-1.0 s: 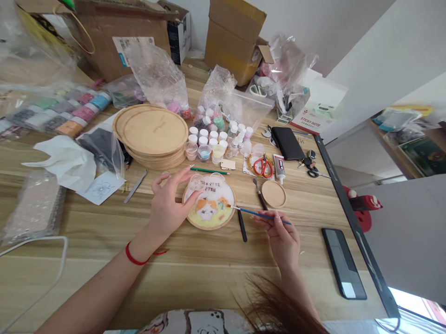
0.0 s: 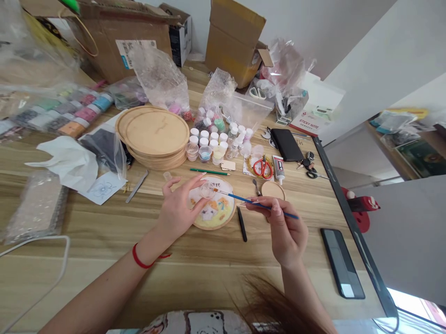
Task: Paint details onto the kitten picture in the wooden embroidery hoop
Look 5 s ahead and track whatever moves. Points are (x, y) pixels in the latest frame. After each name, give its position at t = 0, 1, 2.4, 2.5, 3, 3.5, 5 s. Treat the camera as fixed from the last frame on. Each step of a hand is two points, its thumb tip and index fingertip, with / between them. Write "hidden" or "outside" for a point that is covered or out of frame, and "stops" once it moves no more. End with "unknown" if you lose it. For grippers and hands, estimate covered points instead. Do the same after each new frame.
blue-handled paintbrush: (255, 204) (265, 208) (260, 209) (260, 209) (260, 210) (257, 212) (250, 207)
left hand: (209, 196)/(203, 175) (205, 193)/(196, 172) (203, 191)/(195, 171) (203, 191)/(195, 170) (203, 191)/(195, 170) (203, 191)/(195, 170) (209, 198)/(205, 178)
right hand: (274, 207)/(262, 204) (284, 205)/(274, 208) (277, 207)/(267, 210) (278, 207)/(267, 210) (277, 207)/(267, 210) (273, 208)/(263, 211) (261, 214)/(246, 208)

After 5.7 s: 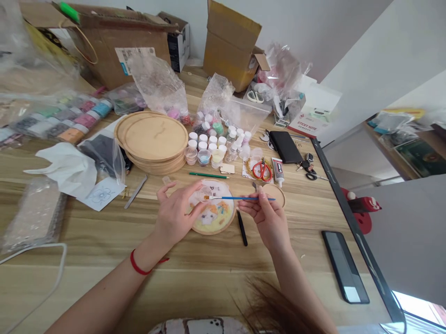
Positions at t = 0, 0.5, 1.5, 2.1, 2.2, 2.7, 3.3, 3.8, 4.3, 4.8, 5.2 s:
blue-handled paintbrush: (240, 199) (262, 200) (258, 198) (258, 200) (258, 202) (244, 201) (243, 200) (261, 203) (260, 204) (253, 201) (237, 198)
small clear paint pot: (203, 193) (193, 186) (193, 186) (192, 186) (193, 186) (207, 198) (204, 196) (191, 185) (191, 186) (205, 194) (205, 193)
left hand: (205, 199)/(204, 183) (196, 191)/(188, 171) (196, 190)/(187, 172) (197, 191)/(188, 172) (197, 191)/(188, 172) (209, 203)/(205, 185) (205, 200)/(202, 185) (194, 189)/(185, 170) (195, 189)/(186, 171) (207, 198)/(204, 182) (206, 197)/(208, 183)
right hand: (260, 191)/(250, 197) (279, 198)/(270, 202) (273, 196)/(265, 199) (273, 199)/(266, 201) (274, 200)/(267, 202) (262, 202)/(249, 200) (264, 194)/(253, 200) (278, 200)/(268, 203) (275, 203)/(267, 204) (274, 200)/(261, 200) (252, 191)/(242, 198)

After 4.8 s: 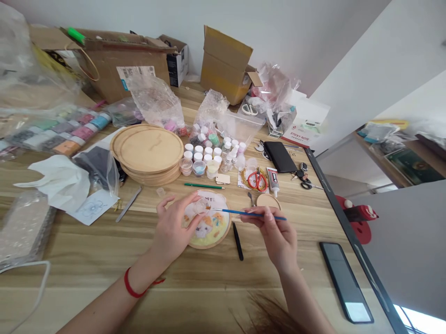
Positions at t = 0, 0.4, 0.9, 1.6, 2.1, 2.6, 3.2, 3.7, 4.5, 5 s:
blue-handled paintbrush: (247, 213) (231, 210) (255, 211) (262, 217) (233, 213) (249, 207) (256, 215) (232, 214) (255, 220) (249, 214)
small clear paint pot: (199, 206) (200, 206) (191, 201) (193, 200) (200, 207) (192, 199) (187, 197) (201, 207) (188, 197) (201, 204)
left hand: (202, 210)/(198, 194) (200, 210)/(202, 196) (195, 204)/(188, 187) (195, 205)/(188, 187) (203, 212)/(200, 193) (193, 204)/(187, 186) (190, 202)/(183, 183) (202, 212)/(203, 196) (192, 202)/(185, 185) (201, 209)/(199, 191)
right hand: (268, 212)/(255, 212) (246, 203)/(236, 210) (274, 208)/(265, 210) (280, 218)/(272, 217) (245, 212)/(236, 212) (268, 204)/(259, 207) (273, 214)/(266, 215) (247, 212)/(237, 213) (272, 220)/(263, 221) (271, 214)/(261, 214)

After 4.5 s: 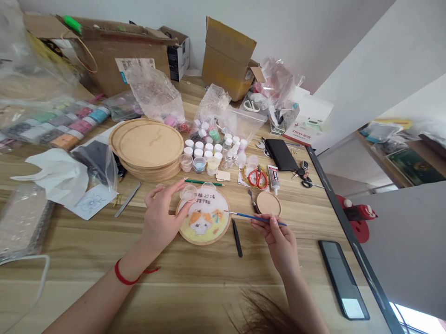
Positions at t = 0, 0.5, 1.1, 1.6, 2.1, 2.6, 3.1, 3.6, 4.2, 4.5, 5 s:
blue-handled paintbrush: (255, 218) (249, 211) (238, 204) (254, 214) (254, 216) (249, 209) (231, 207) (258, 214) (260, 217) (259, 213) (260, 210)
small clear paint pot: (187, 193) (200, 200) (199, 199) (188, 193) (188, 194) (201, 202) (199, 203) (186, 193) (186, 193) (186, 192) (193, 195)
left hand: (191, 198)/(185, 181) (201, 206)/(199, 188) (200, 205)/(196, 188) (190, 197)/(184, 181) (191, 198)/(185, 181) (203, 208)/(200, 190) (202, 207)/(199, 190) (190, 197)/(182, 180) (189, 197)/(182, 180) (189, 197)/(181, 179) (195, 201)/(188, 183)
right hand: (272, 217)/(263, 219) (271, 211)/(261, 212) (258, 198)/(248, 203) (269, 211)/(261, 213) (269, 214)/(261, 215) (270, 208)/(260, 208) (250, 199)/(239, 206) (275, 211)/(265, 214) (275, 217)/(265, 218) (274, 213)/(264, 214) (280, 210)/(268, 210)

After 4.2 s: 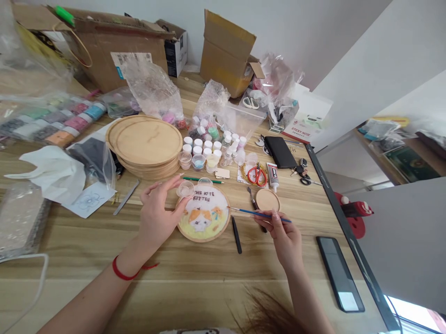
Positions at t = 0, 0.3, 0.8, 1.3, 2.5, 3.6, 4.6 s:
blue-handled paintbrush: (259, 214) (259, 210) (259, 207) (228, 207) (252, 203) (258, 217) (238, 213)
small clear paint pot: (185, 190) (185, 190) (192, 193) (197, 200) (184, 190) (186, 192) (201, 202)
left hand: (188, 194)/(180, 177) (188, 194)/(180, 177) (194, 198)/(187, 181) (200, 205)/(197, 187) (187, 195)/(180, 178) (190, 196)/(182, 178) (202, 208)/(201, 191)
right hand: (274, 213)/(264, 215) (273, 210)/(263, 210) (279, 207)/(267, 207) (247, 203)/(236, 207) (265, 203)/(258, 205) (273, 220)/(264, 219) (255, 219)/(245, 217)

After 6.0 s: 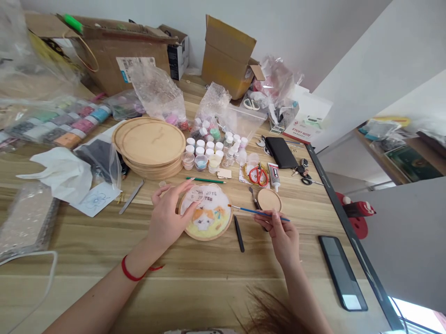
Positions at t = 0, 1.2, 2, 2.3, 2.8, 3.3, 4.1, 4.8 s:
blue-handled paintbrush: (259, 212) (264, 213) (233, 207) (255, 209) (258, 214) (260, 213) (261, 217) (246, 212)
small clear paint pot: (195, 195) (198, 196) (200, 200) (191, 192) (191, 191) (190, 191) (191, 191) (204, 203)
left hand: (196, 199)/(191, 181) (199, 202)/(197, 185) (203, 205)/(201, 189) (194, 197)/(188, 179) (194, 197)/(186, 180) (193, 196)/(187, 180) (193, 198)/(188, 179) (205, 208)/(204, 195)
right hand: (274, 212)/(264, 214) (282, 214)/(272, 214) (254, 202)/(243, 207) (274, 208)/(264, 210) (273, 213)/(264, 215) (276, 213)/(267, 214) (277, 215)/(267, 217) (260, 216)/(249, 215)

